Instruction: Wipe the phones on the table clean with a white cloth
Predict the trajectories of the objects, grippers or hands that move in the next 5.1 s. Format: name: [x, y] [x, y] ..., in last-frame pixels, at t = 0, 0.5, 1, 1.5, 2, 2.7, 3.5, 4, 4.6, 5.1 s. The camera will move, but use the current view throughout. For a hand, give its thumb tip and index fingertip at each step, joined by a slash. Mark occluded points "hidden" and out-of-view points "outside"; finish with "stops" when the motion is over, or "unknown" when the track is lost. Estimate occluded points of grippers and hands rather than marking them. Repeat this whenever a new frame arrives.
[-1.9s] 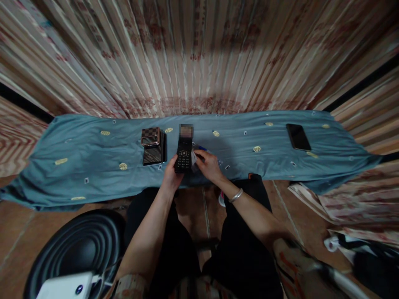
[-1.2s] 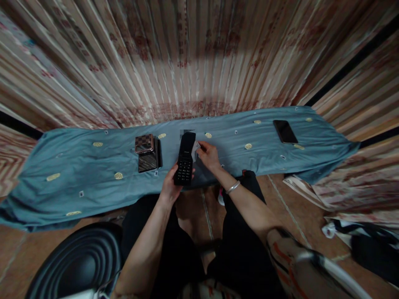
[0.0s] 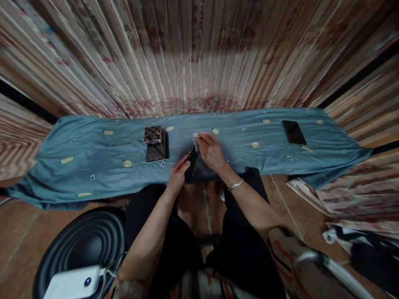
black flip phone: [192, 162] [188, 165] [190, 162] [191, 156] [192, 154] [184, 157] [183, 159] stops
small white cloth: [196, 140] [187, 151] [194, 142] [205, 144] [205, 142] [197, 153] [191, 157] [189, 159] stops
left hand: [190, 161]/[190, 154] [185, 159]/[187, 154] [187, 159]/[189, 155] [183, 160]/[187, 156] [184, 160]/[189, 155] [177, 156]/[180, 150] [177, 153]/[180, 152] [175, 152]/[180, 149] [173, 151]/[181, 148] [172, 152]/[180, 150]
right hand: [200, 144]/[192, 140] [188, 156]/[181, 152] [197, 143]/[190, 139] [205, 137]/[203, 136] [205, 132]/[206, 132] [199, 149]/[197, 146] [195, 158]/[189, 156] [193, 161]/[186, 159] [192, 163]/[185, 162] [191, 164]/[184, 164]

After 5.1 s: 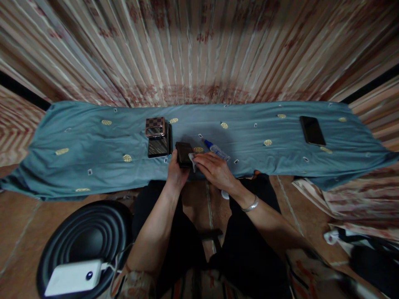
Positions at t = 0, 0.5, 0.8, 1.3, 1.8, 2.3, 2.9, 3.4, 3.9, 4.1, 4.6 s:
black flip phone: [185, 154] [185, 155] [187, 155] [188, 156] [187, 156] [191, 161] [186, 157] [191, 160] [188, 155] stops
small white cloth: [193, 159] [195, 163] [197, 159] [189, 160] [186, 160] [190, 151] [189, 153] [190, 149] [191, 149] [189, 150] [189, 145]
left hand: [176, 148]/[185, 145] [177, 147]/[183, 147] [181, 148]/[185, 147] [182, 148]/[187, 147] [179, 149]/[185, 146] [186, 151]/[191, 146] [178, 147]/[184, 145] [186, 149]/[190, 145] [180, 146]/[185, 144] stops
right hand: [198, 163]/[189, 162] [199, 162]/[192, 161] [201, 159]/[194, 155] [195, 163]/[183, 159] [192, 167]/[180, 161] [196, 158]/[185, 148] [195, 161]/[183, 153] [197, 157]/[186, 147] [197, 157]/[186, 147] [195, 158]/[183, 148] [194, 151]/[184, 140]

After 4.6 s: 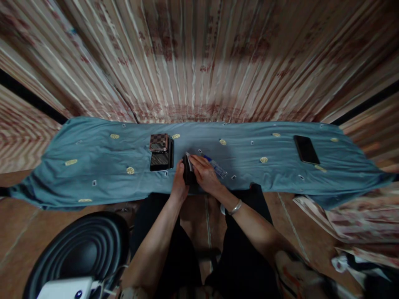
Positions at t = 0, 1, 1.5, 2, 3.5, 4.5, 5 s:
black flip phone: [188, 170] [187, 153] [186, 152] [185, 150] [190, 157] [191, 156] [188, 156]
small white cloth: [190, 160] [188, 156] [182, 150] [186, 149] [190, 145] [196, 148] [191, 150]
left hand: [182, 162]/[186, 158] [180, 145]/[187, 147] unknown
right hand: [194, 167]/[185, 156] [193, 165]/[183, 155] [187, 156]/[177, 145] [191, 158]/[182, 146] [195, 155]/[188, 141] [198, 153]/[194, 143] [195, 155]/[190, 145]

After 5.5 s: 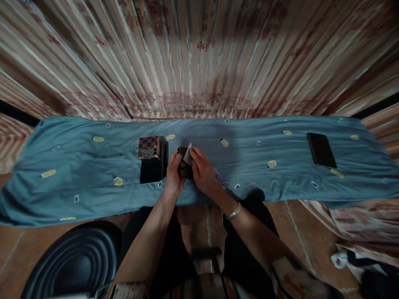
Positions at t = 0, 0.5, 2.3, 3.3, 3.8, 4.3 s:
black flip phone: [185, 164] [181, 160] [180, 159] stops
small white cloth: [188, 155] [181, 162] [180, 164] [182, 164] [183, 163] [186, 161]
left hand: [180, 153]/[182, 150] [172, 152]/[178, 150] [169, 149]/[179, 152] [168, 149]/[178, 152] [170, 151]/[178, 151] [171, 152]/[177, 150]
right hand: [193, 162]/[186, 149] [186, 174]/[176, 157] [182, 174]/[176, 165] [184, 173]/[178, 164] [184, 172]/[179, 162] [185, 169]/[183, 157]

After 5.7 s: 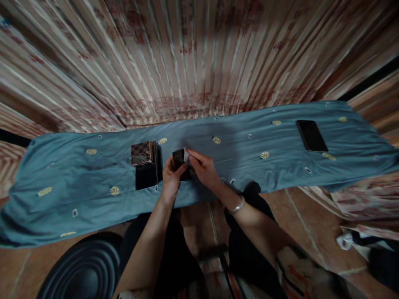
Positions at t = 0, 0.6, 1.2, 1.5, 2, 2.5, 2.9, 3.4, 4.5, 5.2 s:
small white cloth: [186, 156] [189, 157] [182, 161] [179, 158] [180, 158] [177, 160] [179, 159] [177, 161] stops
left hand: [187, 164]/[178, 156] [193, 171]/[184, 156] [182, 161]/[182, 155] [180, 161]/[183, 162] [174, 158]/[178, 156] [175, 159]/[180, 160] [169, 156]/[179, 157] [174, 158]/[181, 157] [168, 155]/[176, 154] [171, 156]/[177, 154]
right hand: [189, 157]/[182, 151] [191, 155]/[184, 153] [186, 160]/[178, 154] [183, 164]/[176, 150] [183, 165]/[176, 154] [180, 166]/[173, 152] [182, 165]/[174, 154] [180, 169]/[172, 155] [181, 171]/[172, 162] [182, 172]/[172, 162]

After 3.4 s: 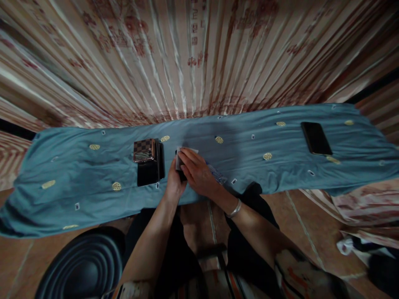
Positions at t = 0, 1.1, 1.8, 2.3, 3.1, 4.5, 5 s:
small white cloth: [180, 159] [180, 160] [180, 161] [176, 169] [189, 155] [176, 167] [179, 167]
left hand: [176, 155]/[183, 155] [171, 153]/[178, 152] [173, 154]/[179, 152] [168, 153]/[177, 153] [180, 154]/[185, 152] unknown
right hand: [182, 167]/[174, 153] [183, 169]/[174, 159] [184, 170]/[174, 159] [182, 179]/[169, 172] [193, 162]/[184, 152] [181, 177]/[171, 171] [181, 174]/[175, 168]

